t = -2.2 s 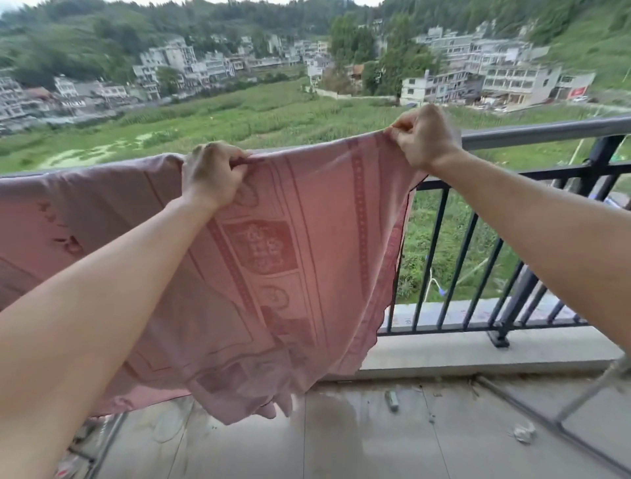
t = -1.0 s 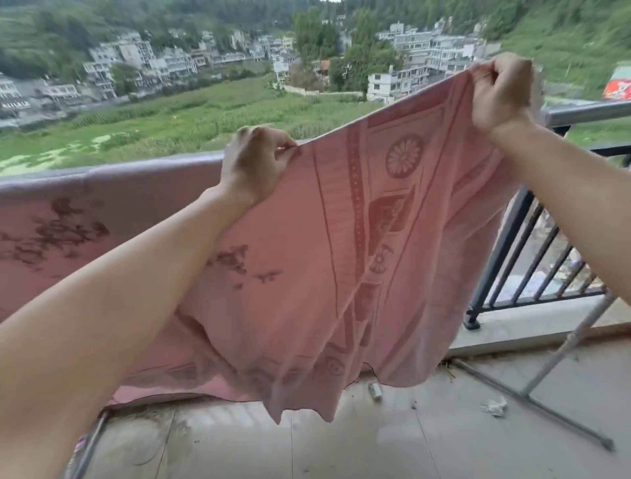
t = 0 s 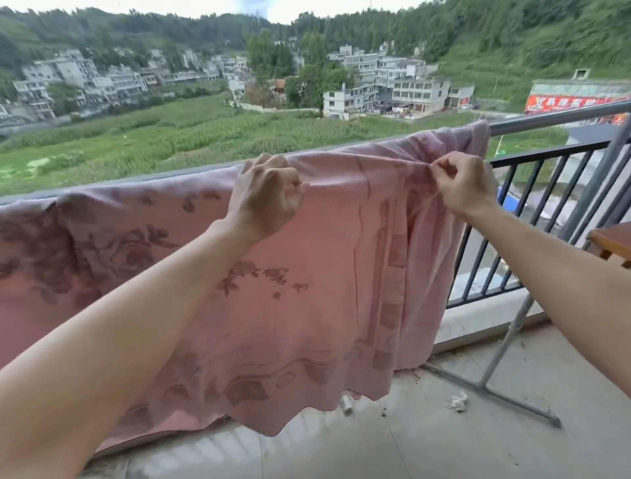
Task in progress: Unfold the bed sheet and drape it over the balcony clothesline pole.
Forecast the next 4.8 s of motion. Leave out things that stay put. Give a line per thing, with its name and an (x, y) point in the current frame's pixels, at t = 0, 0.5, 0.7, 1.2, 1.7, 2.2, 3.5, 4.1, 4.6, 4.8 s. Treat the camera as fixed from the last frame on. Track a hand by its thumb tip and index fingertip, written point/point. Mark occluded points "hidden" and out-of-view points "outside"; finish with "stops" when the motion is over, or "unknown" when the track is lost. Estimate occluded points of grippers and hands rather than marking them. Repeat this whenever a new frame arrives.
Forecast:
pink patterned bed sheet: (256, 281) (314, 254) (343, 237) (416, 240) (476, 231) (501, 217) (610, 206) outside outside outside
left hand: (304, 184)/(296, 188) (397, 138)/(388, 133) (419, 144)/(405, 145) (477, 130)/(469, 130) (554, 136)/(548, 140) (557, 116)/(540, 114) outside/(627, 107) outside outside outside
right hand: (432, 164)/(435, 170) (482, 125)/(482, 142) (541, 111)/(544, 125) (571, 113)/(572, 126) outside outside outside outside outside outside

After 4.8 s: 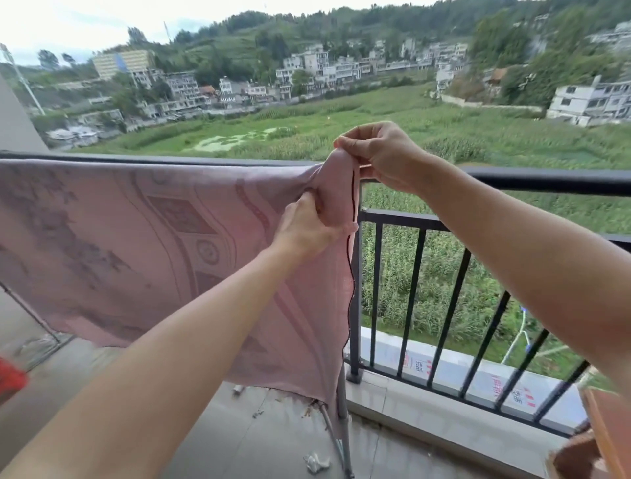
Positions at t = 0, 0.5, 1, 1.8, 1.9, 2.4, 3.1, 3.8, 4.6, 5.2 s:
pink patterned bed sheet: (187, 262) (194, 273) (176, 297) (191, 273) (190, 266) (193, 283) (137, 256) (249, 268) stops
left hand: (349, 223)/(326, 211) (254, 187)/(247, 185) (251, 247)/(255, 235) (319, 215)/(298, 231) (316, 201)/(295, 216) (179, 204)/(176, 199) (116, 157)/(126, 158) outside outside outside
right hand: (338, 146)/(338, 153) (318, 186)/(316, 175) (378, 181)/(375, 187) (350, 187)/(363, 195) (368, 156)/(370, 171) (313, 134)/(305, 131) (189, 161)/(205, 169) outside outside outside

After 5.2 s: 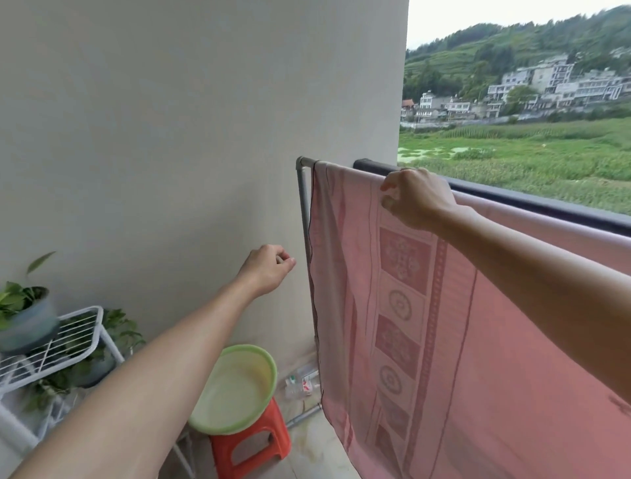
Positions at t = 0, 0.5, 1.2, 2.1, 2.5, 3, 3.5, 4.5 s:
pink patterned bed sheet: (463, 331) (404, 285) (386, 270) (373, 277) (373, 279) (378, 286) (370, 276) (539, 396)
left hand: (294, 259)/(289, 264) (312, 175)/(308, 178) (295, 153)/(291, 158) (297, 145)/(288, 150) (300, 152)/(291, 160) (308, 153)/(301, 149) (319, 156)/(319, 166) (523, 195)/(487, 210)
right hand: (383, 198)/(379, 188) (352, 171)/(358, 169) (333, 163)/(340, 163) (337, 148)/(340, 158) (341, 163)/(348, 163) (359, 155)/(370, 159) (358, 173)/(383, 169) outside

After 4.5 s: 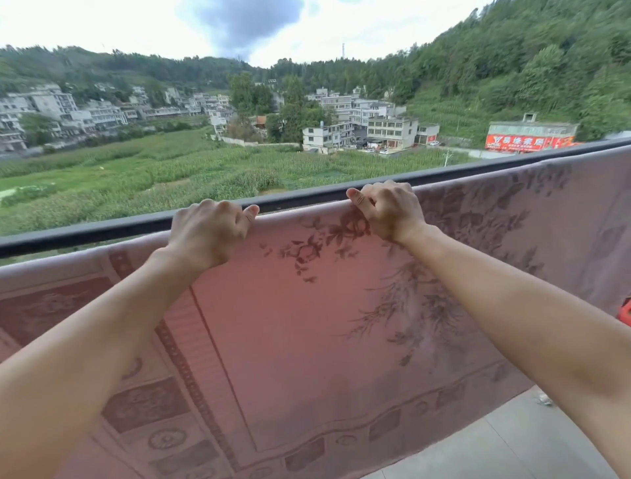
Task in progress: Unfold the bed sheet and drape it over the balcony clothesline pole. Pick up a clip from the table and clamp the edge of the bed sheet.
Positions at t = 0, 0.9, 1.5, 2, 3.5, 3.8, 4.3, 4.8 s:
pink patterned bed sheet: (330, 326) outside stops
left hand: (256, 203)/(232, 229) (586, 271)/(575, 270) outside outside outside outside outside outside
right hand: (353, 189)/(370, 215) outside outside outside outside outside outside outside

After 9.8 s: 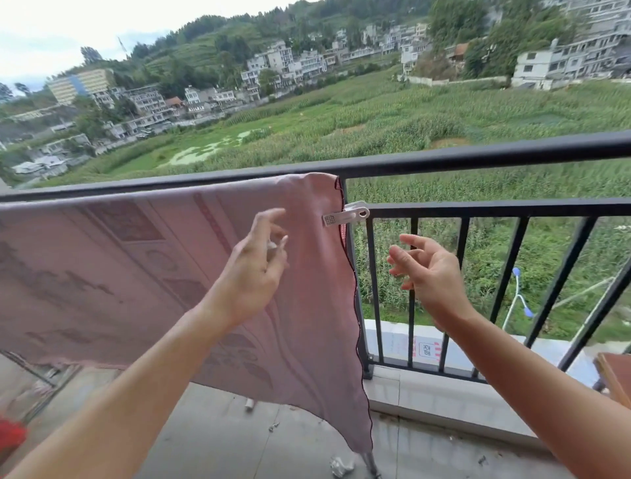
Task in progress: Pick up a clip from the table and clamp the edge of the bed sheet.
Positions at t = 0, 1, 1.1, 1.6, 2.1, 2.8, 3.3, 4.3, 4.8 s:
pink patterned bed sheet: (182, 286) (182, 286) (259, 269) (261, 284) (237, 342) (217, 397) (203, 425) (430, 468) hidden
light gray plastic clip: (276, 244) (416, 397) (422, 401) (417, 407) (403, 478) (359, 476) (360, 478) hidden hidden
left hand: (282, 247)/(287, 211) (360, 345)/(364, 339) (351, 328)/(350, 319) (348, 337)/(351, 335) (347, 389)/(351, 398) (339, 439)/(337, 445) (349, 467)/(359, 477) outside outside
right hand: (390, 250)/(396, 239) (419, 408)/(428, 395) (425, 408)/(433, 395) (420, 418)/(427, 409) outside outside outside/(370, 466) outside outside

